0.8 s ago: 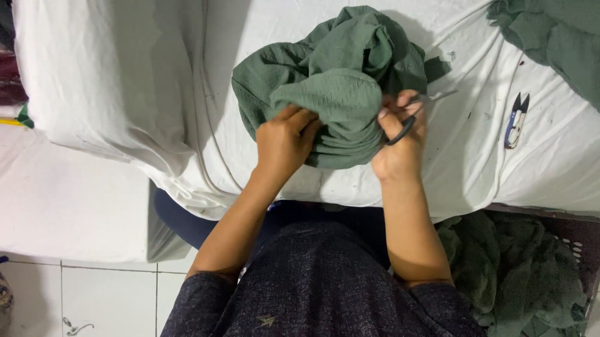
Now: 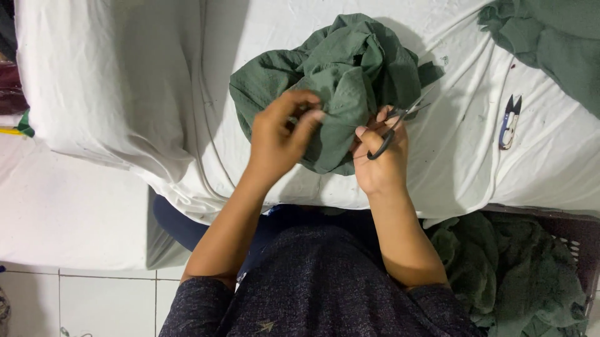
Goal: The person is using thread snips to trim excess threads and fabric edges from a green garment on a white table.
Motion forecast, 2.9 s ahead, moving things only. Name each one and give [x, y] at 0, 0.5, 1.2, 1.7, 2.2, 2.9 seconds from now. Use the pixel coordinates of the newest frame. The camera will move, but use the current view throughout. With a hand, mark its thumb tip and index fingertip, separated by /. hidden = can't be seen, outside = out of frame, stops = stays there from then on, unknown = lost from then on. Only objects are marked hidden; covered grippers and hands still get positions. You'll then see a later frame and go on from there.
black-handled scissors: [397, 123] [403, 130] [379, 126] [400, 107] [398, 110] [376, 106]
left hand: [321, 110]/[317, 98] [329, 142]/[325, 142] [276, 86]/[294, 87] [317, 133]/[305, 126] [259, 108]/[245, 104] [230, 121]/[242, 91]
right hand: [363, 127]/[382, 120] [367, 132]/[390, 128] [340, 134]/[371, 120] [361, 109]/[372, 103] [365, 113]/[393, 107] [336, 119]/[356, 105]

